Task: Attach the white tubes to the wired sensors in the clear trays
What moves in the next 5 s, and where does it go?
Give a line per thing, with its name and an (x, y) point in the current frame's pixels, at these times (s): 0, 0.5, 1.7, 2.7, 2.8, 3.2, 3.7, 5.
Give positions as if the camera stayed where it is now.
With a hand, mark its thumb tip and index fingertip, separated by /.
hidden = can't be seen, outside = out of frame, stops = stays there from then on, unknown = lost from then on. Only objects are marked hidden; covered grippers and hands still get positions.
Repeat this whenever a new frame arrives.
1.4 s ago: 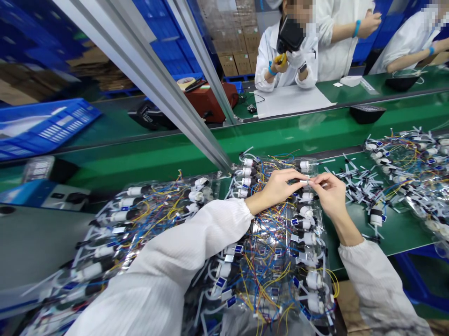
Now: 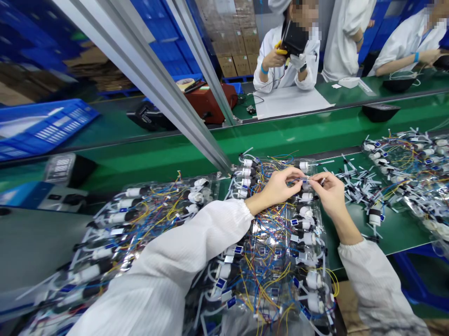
left hand: (302, 183)/(305, 177) (296, 168)/(293, 182) (294, 175)/(292, 183) (291, 183)/(285, 189) (291, 183)/(284, 189) (292, 182)/(287, 189) (302, 182)/(306, 181) (407, 216)/(400, 176)

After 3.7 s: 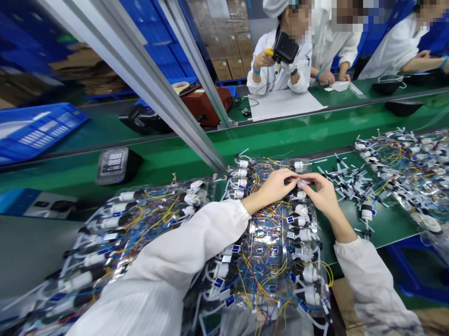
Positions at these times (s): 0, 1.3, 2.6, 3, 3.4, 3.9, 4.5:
white cylindrical sensor with wires and tube: (300, 168) outside (300, 166) (301, 163) stops
left hand: (297, 180)/(301, 179) (389, 204)/(383, 169) (190, 103)/(209, 124) (301, 153)/(288, 155) (300, 164)/(297, 161) (301, 173)/(299, 163) (299, 168)/(299, 165)

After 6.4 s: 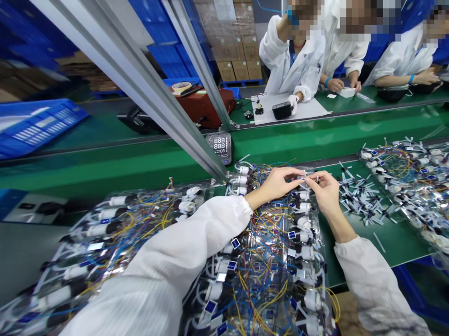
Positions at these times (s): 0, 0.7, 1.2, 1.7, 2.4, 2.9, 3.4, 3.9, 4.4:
white cylindrical sensor with wires and tube: (303, 176) (303, 174) (311, 170) (419, 130) (313, 171) (303, 172) stops
left hand: (303, 181)/(306, 175) (298, 175)/(301, 174) (287, 150)/(293, 155) (315, 187)/(319, 170) (216, 109)/(219, 106) (305, 157)/(303, 151) (305, 177)/(305, 169) (305, 177)/(301, 174) (303, 176)/(305, 172)
right hand: (306, 179)/(311, 178) (335, 172)/(331, 171) (326, 166)/(327, 166) outside (334, 161)/(332, 165) (319, 162)/(320, 161) (305, 173)/(306, 171) stops

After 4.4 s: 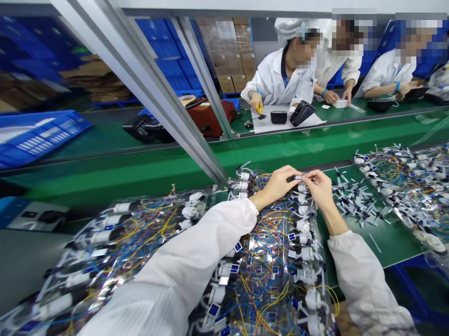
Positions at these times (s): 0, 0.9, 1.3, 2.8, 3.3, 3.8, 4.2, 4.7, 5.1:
clear tray of wired sensors: (266, 244) (266, 244) (266, 244) (266, 244) (266, 244) (266, 244) (268, 242) (259, 259) (258, 263)
right hand: (302, 177)/(306, 178) (303, 178)/(309, 181) (302, 180)/(308, 183) (337, 180)/(317, 176) (335, 181)/(314, 176) (294, 166)/(294, 164) (274, 182)/(276, 176) (271, 187)/(270, 175) (268, 192)/(269, 174)

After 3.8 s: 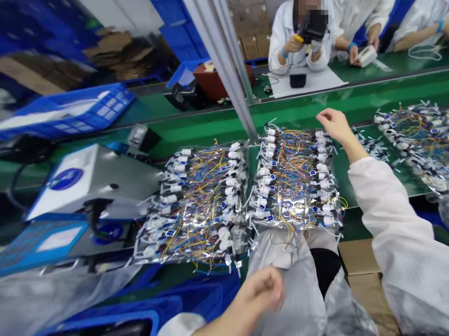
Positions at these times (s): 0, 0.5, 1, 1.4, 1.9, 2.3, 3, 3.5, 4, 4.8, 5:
clear tray of wired sensors: (296, 177) (294, 179) (289, 182) (289, 183) (294, 182) (295, 182) (291, 184) (294, 183) (221, 236) (167, 218) (125, 230)
left hand: (284, 274)/(283, 278) (280, 229)/(286, 227) (278, 216)/(292, 212) (279, 219)/(292, 212) unknown
right hand: (316, 119)/(316, 120) (297, 138)/(298, 134) (295, 142)/(293, 133) (292, 146)/(292, 131) (293, 147)/(293, 133) (293, 149)/(293, 135) (293, 149)/(293, 134) (296, 138)/(295, 120) (242, 145)/(243, 122) (200, 158)/(203, 143) (198, 157)/(192, 138)

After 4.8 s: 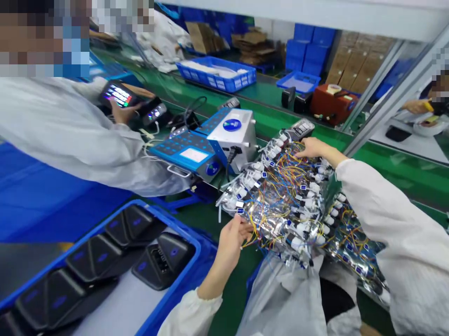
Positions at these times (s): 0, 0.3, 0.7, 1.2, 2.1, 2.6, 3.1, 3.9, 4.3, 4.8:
clear tray of wired sensors: (279, 196) (283, 197) (296, 207) (296, 207) (296, 207) (296, 207) (296, 207) (299, 215) (302, 216) (299, 211)
small blue sensor with wires and tube: hidden hidden hidden hidden (283, 254) (280, 260) (286, 245) (294, 241) (295, 239) (291, 231)
left hand: (240, 216)/(246, 225) (240, 214)/(243, 223) (228, 233)/(225, 233) (314, 288)/(324, 277) (282, 243)/(279, 225) (288, 230)/(283, 232) (265, 257)/(277, 245) (288, 251)/(301, 245) (290, 252)/(301, 243) (287, 251)/(294, 234)
right hand: (296, 158)/(302, 148) (320, 166)/(322, 150) (310, 273)/(313, 260) (321, 281)/(321, 281) (312, 279)/(312, 283) (288, 271)/(284, 269) (288, 251)/(288, 252) (311, 281)/(307, 277) (295, 270)/(290, 268) (297, 233)/(296, 226)

